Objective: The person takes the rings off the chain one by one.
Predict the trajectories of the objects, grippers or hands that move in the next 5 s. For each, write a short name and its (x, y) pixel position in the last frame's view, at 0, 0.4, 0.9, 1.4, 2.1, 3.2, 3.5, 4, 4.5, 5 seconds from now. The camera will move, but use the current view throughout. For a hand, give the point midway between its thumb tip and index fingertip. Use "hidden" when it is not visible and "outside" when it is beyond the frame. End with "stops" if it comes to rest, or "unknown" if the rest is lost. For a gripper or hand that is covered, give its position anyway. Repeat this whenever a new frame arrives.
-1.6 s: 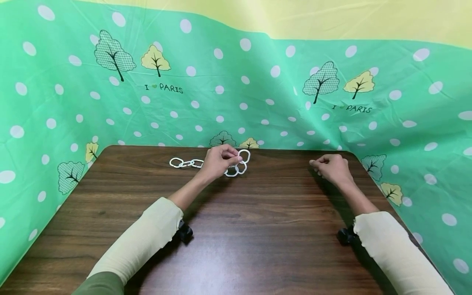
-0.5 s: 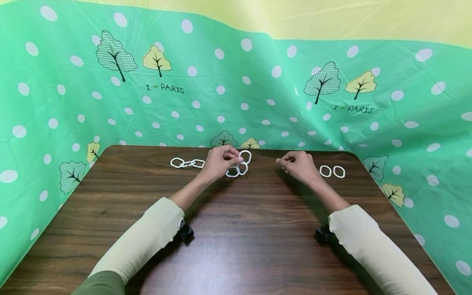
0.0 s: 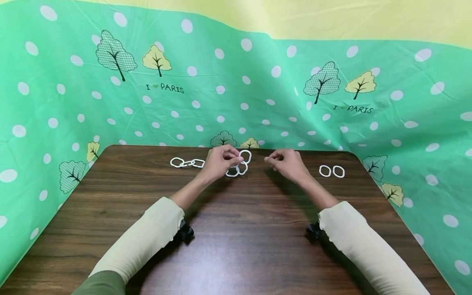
white plastic ring: (242, 168) (242, 168) (242, 167) (242, 167) (242, 166) (243, 161) (243, 159) stops
left hand: (249, 158) (249, 158) (249, 158) (249, 158) (246, 159) (251, 170) (251, 166) stops
right hand: (274, 161) (267, 159) (261, 155) (257, 154) (256, 153) (258, 151) (259, 151) (260, 152) stops

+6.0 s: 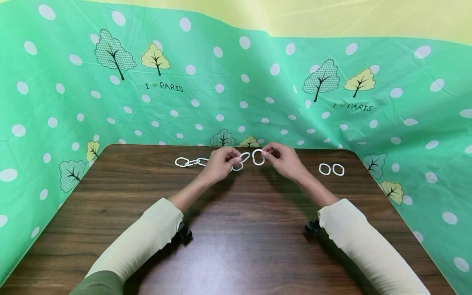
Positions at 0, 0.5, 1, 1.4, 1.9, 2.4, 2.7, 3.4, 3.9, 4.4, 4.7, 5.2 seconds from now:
white plastic chain: (204, 162) (203, 163) (203, 164) (224, 166) (224, 166) (225, 166) stops
white plastic ring: (258, 157) (267, 160) (276, 166) (283, 168) (292, 169) (300, 168) (305, 168) (308, 169) stops
right hand: (269, 154) (278, 157) (288, 164) (295, 166) (304, 167) (313, 166) (318, 167) (324, 167) (314, 164) (295, 159) (284, 157) (268, 156)

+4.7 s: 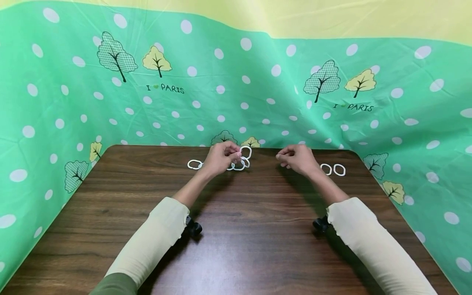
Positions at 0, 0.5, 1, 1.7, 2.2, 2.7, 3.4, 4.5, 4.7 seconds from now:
white plastic chain: (229, 166) (229, 166) (229, 167) (230, 167) (230, 168) (222, 167) (212, 164) (207, 165) (207, 165)
left hand: (248, 154) (248, 154) (247, 154) (248, 156) (249, 157) (248, 162) (256, 170) (248, 161) (248, 161)
right hand: (285, 157) (268, 157) (261, 154) (257, 152) stops

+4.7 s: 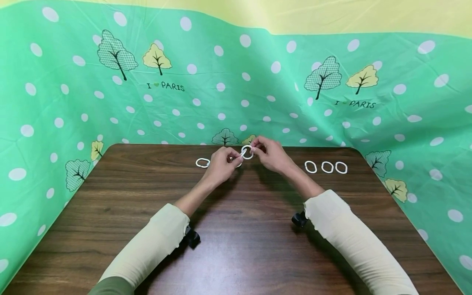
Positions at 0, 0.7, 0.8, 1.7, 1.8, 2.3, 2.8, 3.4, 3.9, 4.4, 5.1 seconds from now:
white plastic chain: (207, 163) (236, 166) (237, 166) (238, 168) (239, 168) (239, 167) (242, 166) stops
white plastic ring: (247, 152) (246, 153) (246, 153) (247, 155) (248, 156) (255, 156) (261, 159) (274, 161) (283, 164) (289, 166) (297, 166)
right hand: (259, 149) (256, 151) (256, 151) (258, 151) (258, 152) (262, 150) (271, 153) (284, 156) (293, 160) (301, 162) (309, 161)

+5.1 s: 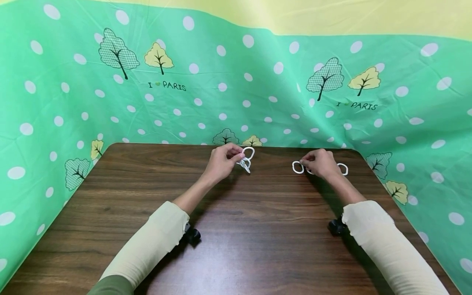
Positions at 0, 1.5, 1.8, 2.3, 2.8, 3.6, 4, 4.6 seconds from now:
left hand: (251, 154) (250, 153) (250, 153) (250, 153) (249, 156) (255, 165) (252, 161) (250, 158)
right hand: (310, 162) (267, 152) (261, 151) (257, 150) (256, 147) (258, 144) (259, 146) (257, 149)

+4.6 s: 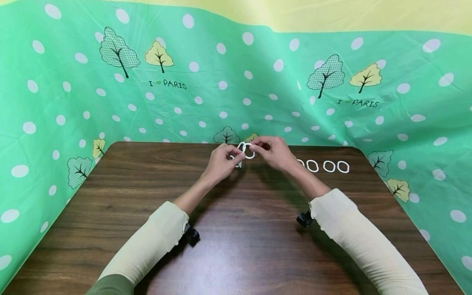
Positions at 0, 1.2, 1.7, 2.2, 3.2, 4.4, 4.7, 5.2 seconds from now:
white plastic chain: (237, 161) (239, 164) (240, 162) (244, 159) (243, 158) (244, 159) (244, 160) (246, 162)
white plastic ring: (249, 151) (250, 153) (255, 152) (267, 153) (284, 159) (286, 167) stops
left hand: (251, 156) (251, 157) (248, 155) (245, 150) (242, 147) stops
right hand: (257, 147) (258, 148) (263, 146) (276, 147) (294, 155) (289, 156) (281, 153) (266, 149)

